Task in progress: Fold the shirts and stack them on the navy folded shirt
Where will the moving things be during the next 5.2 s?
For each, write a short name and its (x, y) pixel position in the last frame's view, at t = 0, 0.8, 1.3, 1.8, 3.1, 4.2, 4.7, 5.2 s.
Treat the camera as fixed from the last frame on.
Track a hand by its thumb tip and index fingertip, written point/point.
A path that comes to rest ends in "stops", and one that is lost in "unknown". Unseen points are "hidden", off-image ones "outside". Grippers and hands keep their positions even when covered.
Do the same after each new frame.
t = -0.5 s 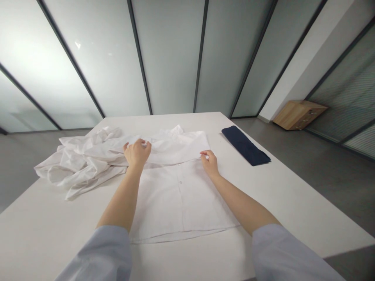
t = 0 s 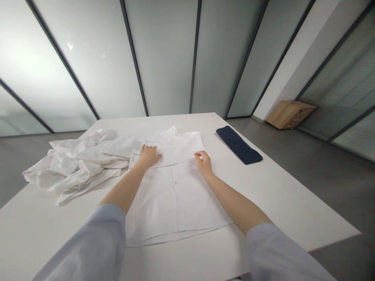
white button-up shirt: (174, 175) (172, 175) (173, 176) (174, 175) (174, 176) (178, 181) stops
left hand: (160, 155)/(157, 151) (154, 163)/(160, 155) (150, 160)/(157, 159) (155, 168)/(160, 161) (144, 184)/(149, 170) (163, 171)/(160, 161) (164, 166)/(161, 158) (164, 166)/(161, 158)
right hand: (197, 156)/(194, 156) (198, 154)/(196, 154) (174, 176)/(174, 158) (193, 154)/(188, 152) (199, 160)/(195, 153) (194, 164)/(195, 156) (203, 150)/(203, 150) (185, 164)/(187, 155)

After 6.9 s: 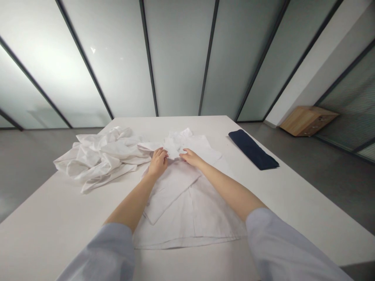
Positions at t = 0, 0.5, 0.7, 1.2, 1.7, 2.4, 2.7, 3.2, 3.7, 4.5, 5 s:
left hand: (164, 159)/(169, 158) (168, 160)/(159, 144) (166, 163)/(165, 152) (157, 160)/(163, 153) (155, 160)/(157, 156) (151, 154)/(157, 153) (160, 153)/(157, 152) (158, 147)/(158, 148) unknown
right hand: (180, 155)/(180, 151) (209, 137)/(206, 131) (226, 164)/(223, 153) (245, 163)/(241, 157) (211, 159)/(208, 158) (206, 165)/(209, 168) (208, 165)/(211, 169) (209, 163)/(209, 165) (216, 160)/(216, 165) (217, 167)/(220, 168) (226, 175)/(224, 172)

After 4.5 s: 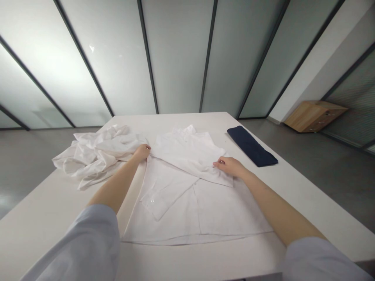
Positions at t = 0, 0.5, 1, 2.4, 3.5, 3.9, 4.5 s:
white button-up shirt: (191, 178) (191, 178) (191, 178) (190, 180) (188, 192) (188, 198) (188, 199)
left hand: (150, 152)/(152, 149) (167, 155)/(162, 150) (167, 157)/(160, 149) (168, 159)/(166, 152) (168, 161)/(163, 154) (171, 155)/(168, 147) (169, 145)/(167, 142)
right hand: (213, 164)/(217, 165) (222, 172)/(221, 169) (215, 180)/(219, 180) (203, 169)/(205, 159) (206, 161)/(208, 154) (197, 154)/(199, 147) (199, 145)/(198, 144)

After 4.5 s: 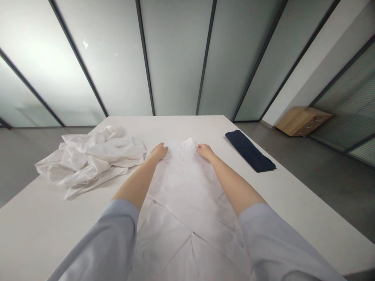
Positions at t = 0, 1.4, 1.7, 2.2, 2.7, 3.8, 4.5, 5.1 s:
white button-up shirt: (186, 206) (187, 204) (187, 196) (187, 183) (186, 172) (185, 165) stops
left hand: (166, 148)/(165, 145) (185, 170)/(177, 159) (184, 162)/(177, 153) (186, 165)/(177, 155) (182, 159)/(175, 151) (170, 171)/(169, 168) stops
right hand: (198, 149)/(196, 148) (189, 158)/(192, 151) (186, 163)/(191, 155) (186, 158)/(191, 150) (188, 160)/(192, 153) (201, 167)/(202, 164) (201, 169)/(203, 168) (200, 170)/(202, 168)

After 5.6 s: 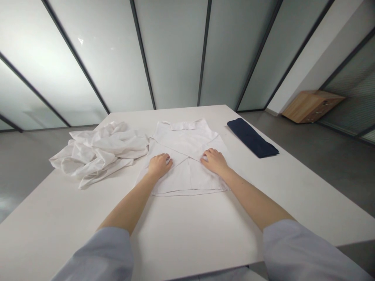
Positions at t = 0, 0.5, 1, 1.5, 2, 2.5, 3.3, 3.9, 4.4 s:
white button-up shirt: (187, 155) (187, 150) (187, 150) (187, 146) (187, 145) (186, 143) (189, 151) (193, 168) (193, 159)
left hand: (171, 160)/(170, 160) (175, 162)/(173, 157) (175, 163)/(173, 163) (178, 163)/(175, 159) (183, 174)/(182, 162) (162, 162)/(167, 157) (150, 143)/(154, 140) (160, 155)/(161, 157) (160, 138)/(158, 130)
right hand: (202, 159)/(204, 157) (201, 158)/(202, 153) (199, 161)/(200, 162) (196, 162)/(197, 157) (191, 179)/(189, 159) (212, 157)/(205, 152) (227, 144)/(221, 144) (225, 155)/(221, 153) (221, 132)/(223, 127)

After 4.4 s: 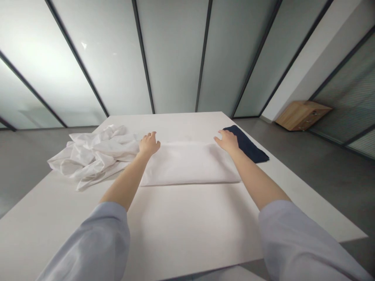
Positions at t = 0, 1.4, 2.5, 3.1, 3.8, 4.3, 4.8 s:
white button-up shirt: (189, 163) (185, 150) (187, 149) (187, 150) (186, 150) (181, 159) (182, 161)
left hand: (158, 142)/(156, 134) (162, 156)/(157, 149) (150, 153)/(150, 157) (150, 157)/(148, 155) (168, 161)/(165, 158) (188, 173)/(190, 175) (166, 155)/(159, 153)
right hand: (216, 138)/(218, 133) (211, 153)/(214, 150) (224, 150)/(224, 150) (225, 153)/(226, 154) (195, 160)/(194, 159) (189, 149)/(190, 148) (198, 151)/(201, 152)

